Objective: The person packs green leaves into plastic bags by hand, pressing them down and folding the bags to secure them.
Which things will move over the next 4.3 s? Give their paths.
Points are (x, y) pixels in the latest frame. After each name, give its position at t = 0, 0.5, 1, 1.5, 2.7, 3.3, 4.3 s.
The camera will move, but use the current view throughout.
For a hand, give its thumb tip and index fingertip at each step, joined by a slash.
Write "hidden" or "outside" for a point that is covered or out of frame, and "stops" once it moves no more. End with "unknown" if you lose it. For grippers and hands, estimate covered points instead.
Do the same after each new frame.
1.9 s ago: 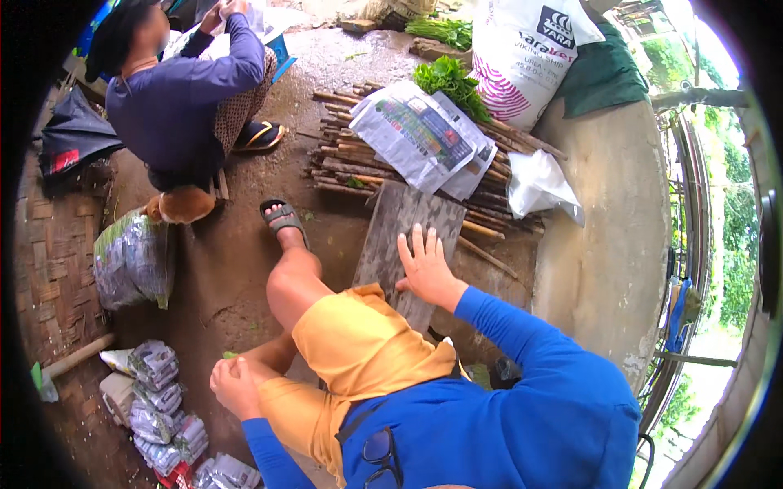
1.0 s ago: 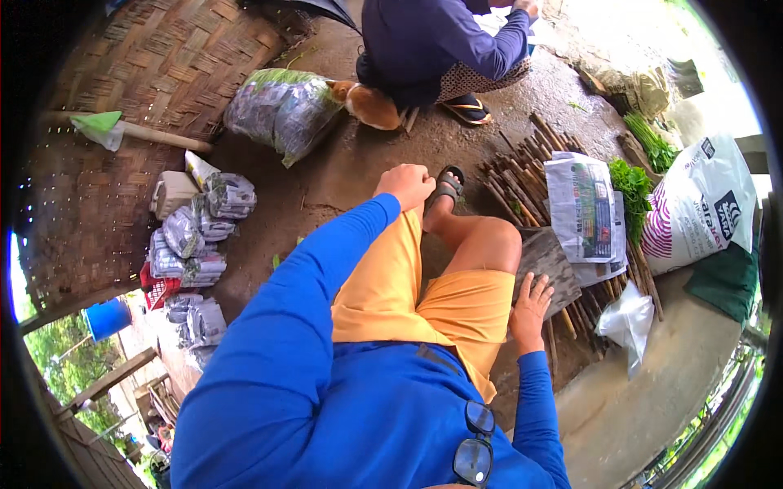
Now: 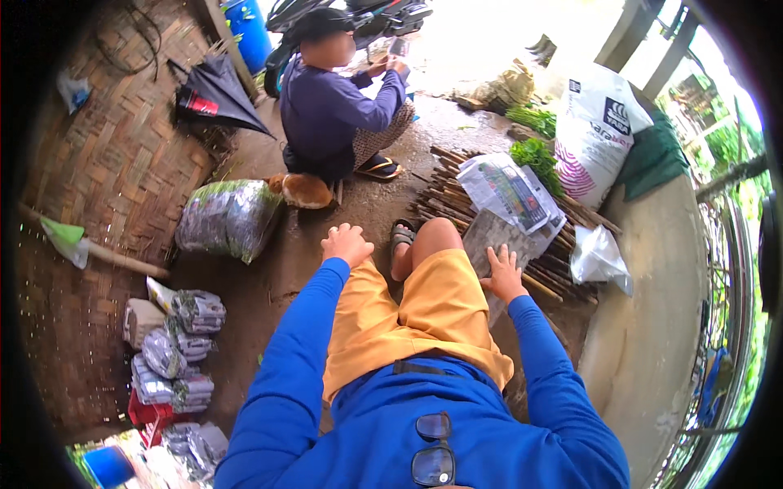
left hand: (369, 247)/(359, 234) (372, 247)/(363, 235) (310, 324)/(323, 323) (322, 334)/(338, 334) (381, 306)/(362, 273) (377, 294)/(363, 259) (368, 288)/(355, 257)
right hand: (479, 285)/(492, 248) (481, 282)/(497, 251) (473, 294)/(469, 288) (464, 296)/(466, 287) (482, 326)/(476, 323) (481, 341)/(474, 346) (483, 346)/(465, 348)

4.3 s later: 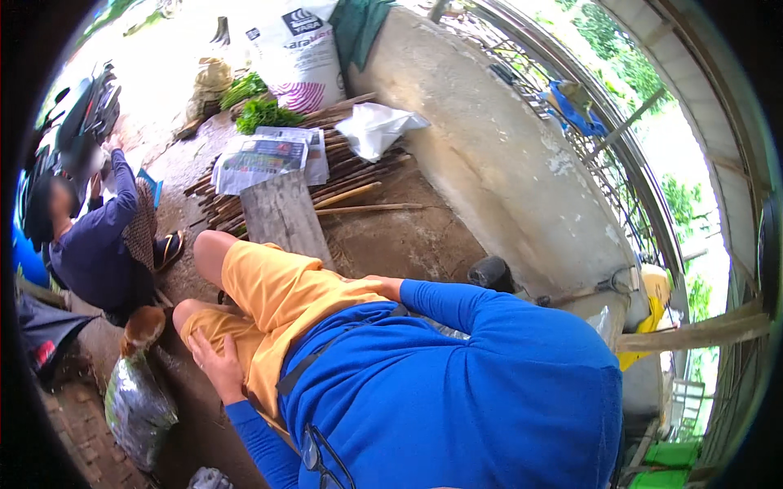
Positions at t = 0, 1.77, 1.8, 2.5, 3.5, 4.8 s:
large clear plastic bag of newspaper-wrapped greens: (448, 330) (448, 330) (448, 330) (501, 340) (500, 364) (495, 364)
left hand: (227, 337)/(196, 328) (228, 254)/(227, 249) (228, 255)/(227, 250) (236, 241)/(232, 242) (242, 249)/(240, 253) (249, 239)/(245, 244)
right hand: (344, 278)/(337, 293) (550, 374)/(571, 351) (552, 374)/(575, 352) (583, 385)/(585, 392) (578, 390)/(581, 399) (568, 386)/(569, 388)

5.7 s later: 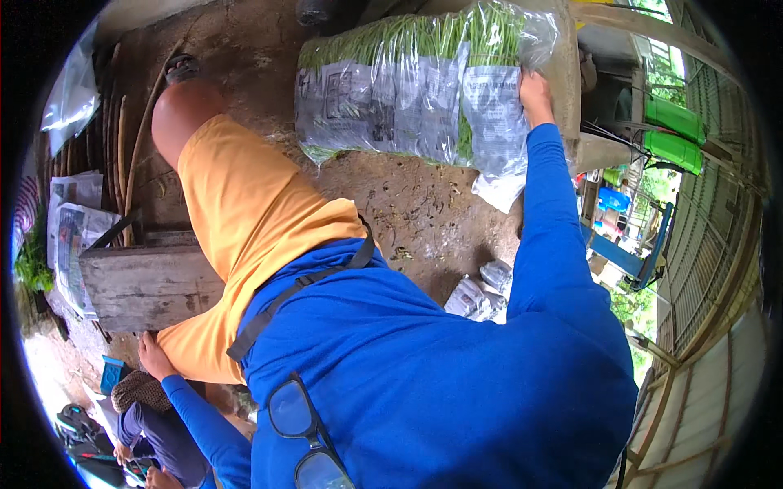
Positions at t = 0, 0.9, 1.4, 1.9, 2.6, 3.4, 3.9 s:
large clear plastic bag of newspaper-wrapped greens: (422, 92) (413, 89) (410, 86) (416, 83) (415, 74) (414, 78) (424, 77)
right hand: (522, 68)/(519, 73) (514, 67)/(513, 76) (516, 67)/(514, 74) (519, 68)/(512, 65) (482, 37)/(481, 36) (476, 38)/(474, 38) (489, 53)/(486, 54)

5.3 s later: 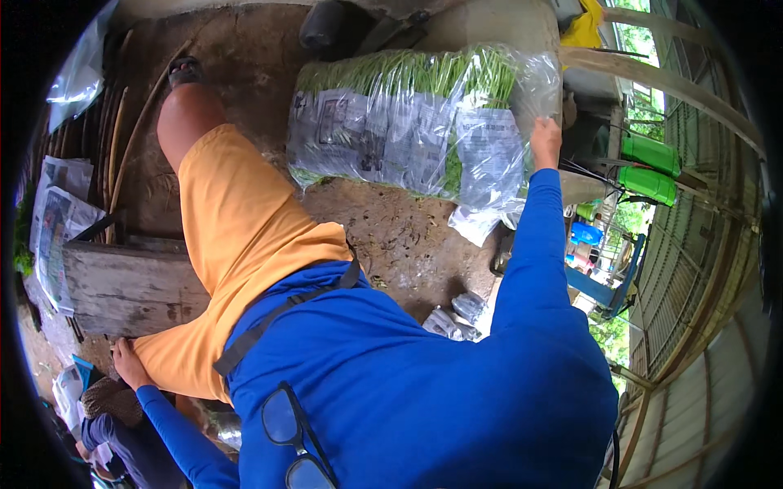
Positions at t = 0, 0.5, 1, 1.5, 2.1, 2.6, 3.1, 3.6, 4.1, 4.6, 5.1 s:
left hand: (123, 341)/(122, 338) (123, 345)/(121, 339) (124, 340)/(121, 337) (122, 338)/(122, 336) (121, 338)/(124, 337) (123, 338)/(123, 337) (119, 336)/(119, 334) (121, 340)/(120, 335) (92, 268)/(79, 266) (117, 218)/(105, 221) (117, 220)/(108, 225)
right hand: (540, 116)/(541, 124) (546, 117)/(550, 124) (540, 115)/(556, 111) (520, 118)/(554, 90) (487, 117)/(515, 101) (490, 121)/(507, 96) (476, 139)/(497, 103) (468, 143)/(483, 119) (432, 155)/(442, 127) (406, 158)/(408, 130) (377, 155)/(379, 130)

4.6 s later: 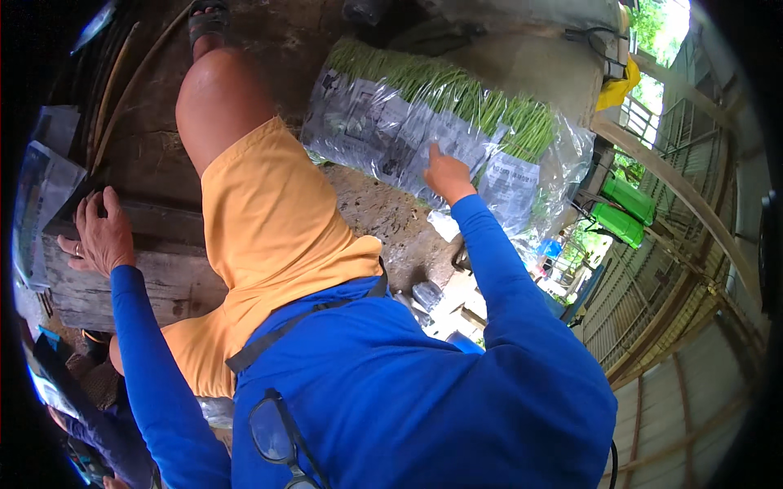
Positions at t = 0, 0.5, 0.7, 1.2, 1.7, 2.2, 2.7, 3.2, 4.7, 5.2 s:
left hand: (109, 191)/(91, 192) (108, 194)/(95, 197) (110, 197)/(98, 198) (113, 203)/(105, 201) (115, 205)/(106, 203) (111, 204)/(104, 204) (108, 196)/(94, 196) (109, 190)/(94, 193) (113, 203)/(109, 205) (114, 205)/(108, 205)
right hand: (428, 171)/(435, 142) (400, 161)/(406, 134) (392, 155)/(397, 127) (391, 165)/(401, 128) (391, 149)/(399, 130) (382, 145)/(375, 116) (369, 142)/(372, 113) (368, 140)/(372, 111) (345, 148)/(349, 117) (344, 148)/(348, 117)

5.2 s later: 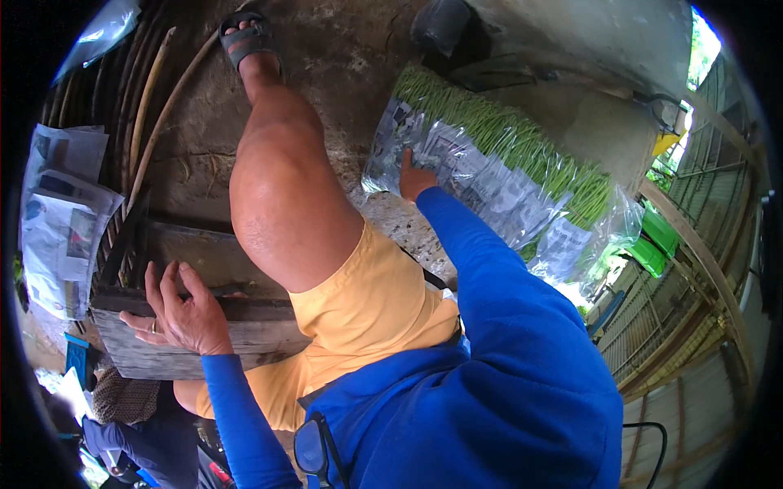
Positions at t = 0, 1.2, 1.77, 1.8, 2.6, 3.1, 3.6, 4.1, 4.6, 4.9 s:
large clear plastic bag of newspaper-wrapped greens: (495, 177) (495, 177) (490, 159) (491, 157) (494, 171) (497, 171) (484, 156) (497, 161) (541, 213) (534, 250)
left hand: (182, 267)/(172, 264) (173, 254)/(159, 251) (157, 270)/(144, 257) (160, 275)/(147, 262) (326, 339)/(320, 320) (403, 350)/(393, 330) (558, 317)/(573, 249) (511, 363)/(526, 335) (516, 311)/(590, 279) (509, 297)/(562, 255)
right hand: (408, 183)/(413, 150) (411, 188)/(417, 175) (576, 250)/(589, 249) (577, 249)/(586, 248) (582, 249)/(577, 238) (586, 235)/(580, 225) (575, 213)/(569, 205) (579, 225)/(570, 219) (590, 290)/(580, 278) (535, 356)/(539, 338)

